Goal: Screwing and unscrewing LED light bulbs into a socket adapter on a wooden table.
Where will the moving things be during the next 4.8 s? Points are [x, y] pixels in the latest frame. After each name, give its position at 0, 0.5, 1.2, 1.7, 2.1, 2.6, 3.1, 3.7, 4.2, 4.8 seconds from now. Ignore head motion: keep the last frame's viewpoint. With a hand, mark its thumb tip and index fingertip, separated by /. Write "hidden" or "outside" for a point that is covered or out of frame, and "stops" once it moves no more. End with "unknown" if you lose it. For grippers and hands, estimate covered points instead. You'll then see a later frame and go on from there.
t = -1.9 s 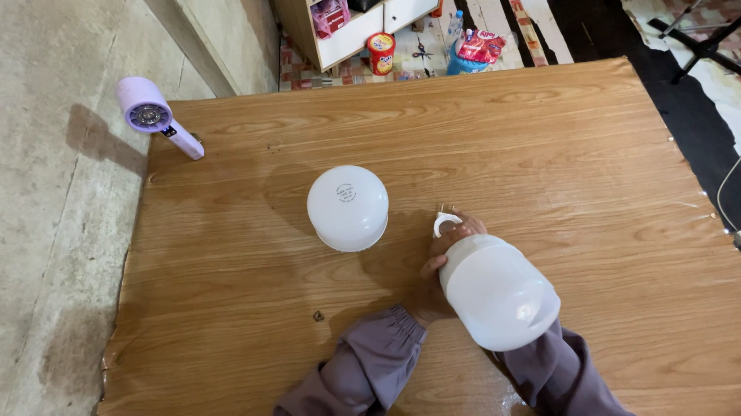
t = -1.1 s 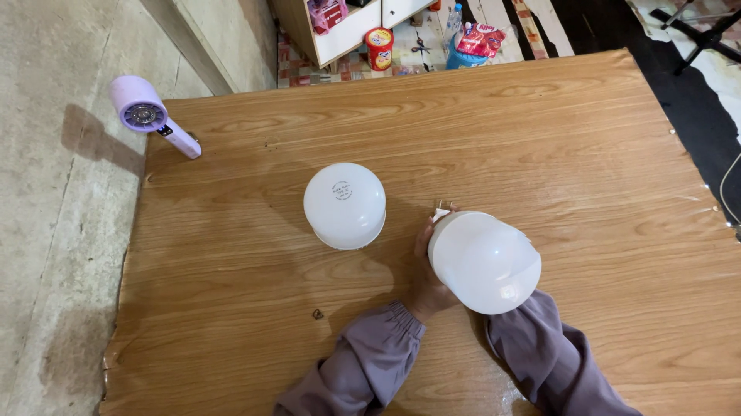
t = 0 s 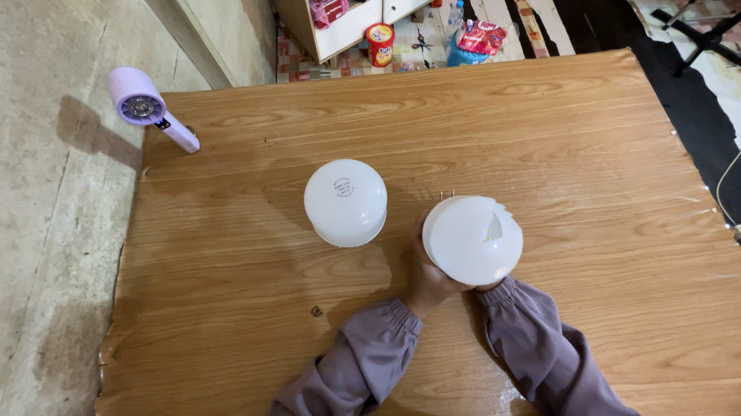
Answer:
white LED bulb with broken dome: [472, 240] [466, 238] [463, 241] [463, 238] [467, 235] [478, 233] [476, 232] [469, 227] [461, 223] [463, 225]
white plug-in socket adapter: [447, 198] [459, 193] [472, 193] [484, 191] [494, 186] [506, 180] [506, 180] [503, 182] [498, 187] [495, 187]
left hand: [485, 277]/[432, 209] [483, 264]/[429, 211] [479, 303]/[423, 208] [451, 293]/[423, 204] [455, 261]/[433, 203] [469, 252]/[449, 202] [465, 246]/[449, 200] [446, 236]/[441, 199] [430, 225]/[441, 209] [437, 227]/[439, 205]
right hand: [453, 237]/[460, 216] [465, 232]/[466, 216] [469, 239]/[473, 207] [476, 217]/[486, 197] [490, 207]/[496, 193] [504, 199]/[505, 187] [498, 202]/[503, 186] [492, 205]/[502, 184] [503, 208]/[515, 181] [488, 208]/[496, 187]

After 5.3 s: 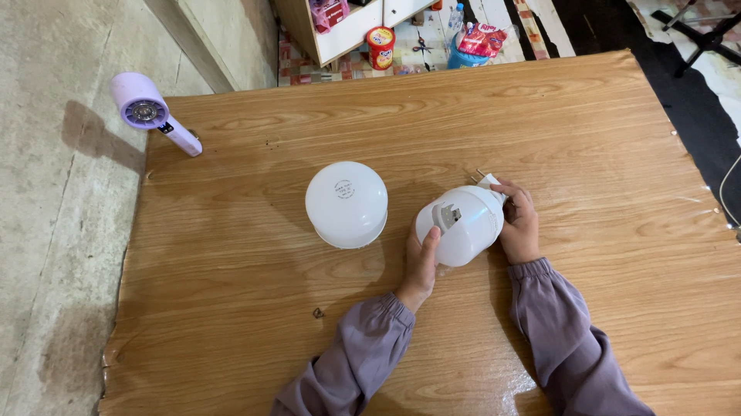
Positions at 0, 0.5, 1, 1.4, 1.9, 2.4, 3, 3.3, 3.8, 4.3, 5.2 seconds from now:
white LED bulb with broken dome: [460, 225] [459, 224] [460, 225] [451, 224] [458, 230] [460, 243] [405, 318] [372, 309] [372, 316] [373, 316] [382, 320]
white plug-in socket adapter: [492, 187] [493, 187] [494, 189] [497, 192] [498, 192] [508, 195] [513, 211] [488, 250] [454, 279] [449, 293] [447, 300]
left hand: [435, 226]/[437, 203] [435, 226]/[435, 203] [435, 227]/[436, 204] [414, 227]/[429, 213] [431, 233]/[433, 206] [434, 250]/[432, 213] [370, 326]/[381, 278] [323, 316]/[350, 293] [314, 312]/[349, 297] [318, 310]/[351, 296] [329, 311]/[361, 297]
right hand: [483, 210]/[493, 186] [483, 210]/[493, 186] [492, 209]/[499, 181] [502, 210]/[506, 180] [527, 198]/[510, 183] [524, 193]/[522, 178] [529, 212]/[529, 189] [510, 251]/[496, 229] [468, 276]/[464, 253] [458, 293]/[448, 262] [444, 313]/[438, 274]

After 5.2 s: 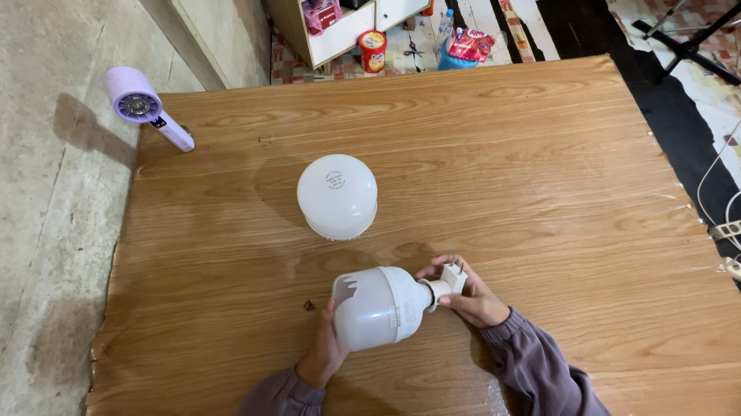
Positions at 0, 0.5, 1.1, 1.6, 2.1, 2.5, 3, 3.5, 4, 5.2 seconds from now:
white LED bulb with broken dome: [380, 307] [378, 303] [353, 288] [379, 305] [385, 313] [387, 311] [403, 310] [402, 312] [402, 308] [404, 303]
white plug-in socket adapter: [445, 285] [448, 283] [458, 277] [448, 278] [448, 277] [448, 275] [458, 263] [457, 261] stops
left hand: [328, 298]/[359, 286] [324, 296]/[356, 284] [314, 280]/[345, 269] [326, 301]/[361, 274] [343, 324]/[368, 275] [344, 316]/[366, 271] [375, 323]/[376, 278] [369, 329]/[379, 278] [380, 323]/[380, 277] [399, 360]/[366, 278]
right hand: [442, 297]/[435, 260] [441, 303]/[437, 264] [472, 278]/[441, 244] [455, 284]/[440, 238] [441, 299]/[440, 239] [446, 289]/[437, 242] [456, 272]/[454, 232] [455, 269]/[452, 231] [455, 265]/[450, 230] [451, 275]/[450, 230]

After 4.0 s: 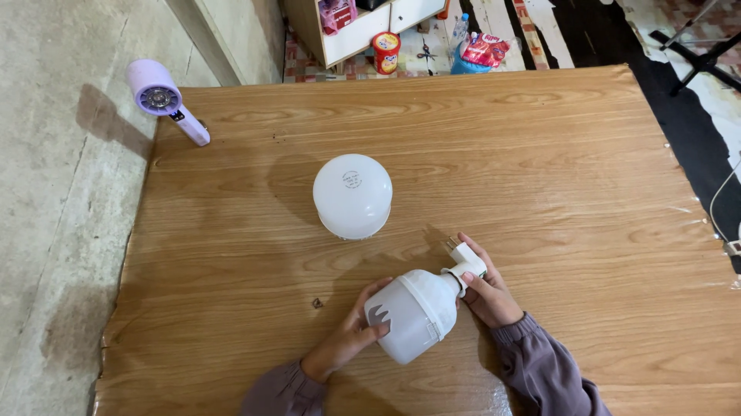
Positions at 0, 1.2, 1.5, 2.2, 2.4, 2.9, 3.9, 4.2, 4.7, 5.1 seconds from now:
white LED bulb with broken dome: [411, 314] [413, 309] [401, 299] [394, 288] [394, 288] [392, 290] [434, 320] stops
white plug-in socket adapter: [467, 266] [467, 265] [463, 273] [459, 279] [458, 280] [458, 286] [482, 268] stops
left hand: [390, 328]/[389, 281] [407, 367]/[376, 281] [382, 349]/[358, 268] [368, 313]/[347, 268] [373, 319]/[347, 266] [375, 319]/[348, 279] [403, 352]/[406, 337] [405, 360]/[403, 343] [409, 367]/[402, 350] [407, 371]/[401, 356]
right hand: [466, 273]/[462, 237] [462, 283]/[463, 237] [464, 285]/[460, 245] [457, 290]/[463, 245] [457, 293]/[456, 256] [454, 302]/[452, 269] [483, 259]/[474, 244] [482, 257]/[469, 243] stops

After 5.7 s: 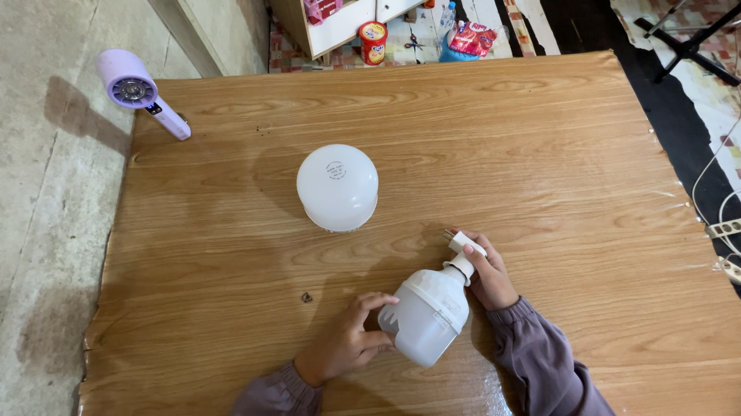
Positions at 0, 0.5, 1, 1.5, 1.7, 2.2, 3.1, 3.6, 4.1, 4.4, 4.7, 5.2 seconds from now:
white LED bulb with broken dome: [425, 315] [424, 314] [412, 304] [379, 290] [371, 284] [364, 292] [358, 309] [371, 325] [394, 337] [394, 326] [402, 333] [402, 337]
white plug-in socket adapter: [465, 255] [465, 255] [460, 255] [444, 279] [440, 278] [433, 288] [426, 300] [427, 299] [405, 282] hidden hidden hidden
left hand: [389, 350]/[391, 345] [397, 359]/[394, 339] [383, 339]/[379, 328] [330, 298]/[334, 256] [318, 286]/[332, 252] [309, 281]/[334, 250] [313, 362]/[313, 299] [375, 375]/[323, 312] [387, 380]/[351, 307] [395, 361]/[343, 296] [394, 348]/[374, 290] [397, 348]/[394, 294]
right hand: [466, 245]/[455, 233] [466, 245]/[454, 232] [470, 245]/[454, 232] [449, 287]/[449, 251] [442, 290]/[442, 255] [428, 308]/[420, 272] [415, 320]/[415, 294] [416, 312]/[412, 291] [411, 308]/[403, 295] [409, 307]/[395, 281] [412, 311]/[402, 288] [453, 327]/[417, 282]

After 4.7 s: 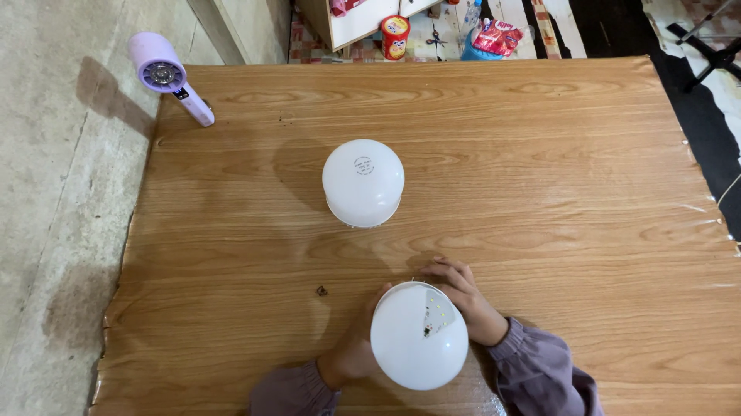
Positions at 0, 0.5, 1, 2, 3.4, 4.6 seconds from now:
white LED bulb with broken dome: [419, 335] [420, 340] [431, 353] [431, 286] [430, 279] [432, 278]
white plug-in socket adapter: hidden hidden [401, 298] [364, 291] stops
left hand: [410, 350]/[393, 290] [414, 350]/[414, 296] [408, 351]/[415, 311] [386, 314]/[370, 282] stops
right hand: [430, 314]/[421, 290] [473, 333]/[437, 285] [459, 409]/[508, 413] [453, 333]/[486, 282] [488, 293]/[476, 259] [486, 298]/[476, 264]

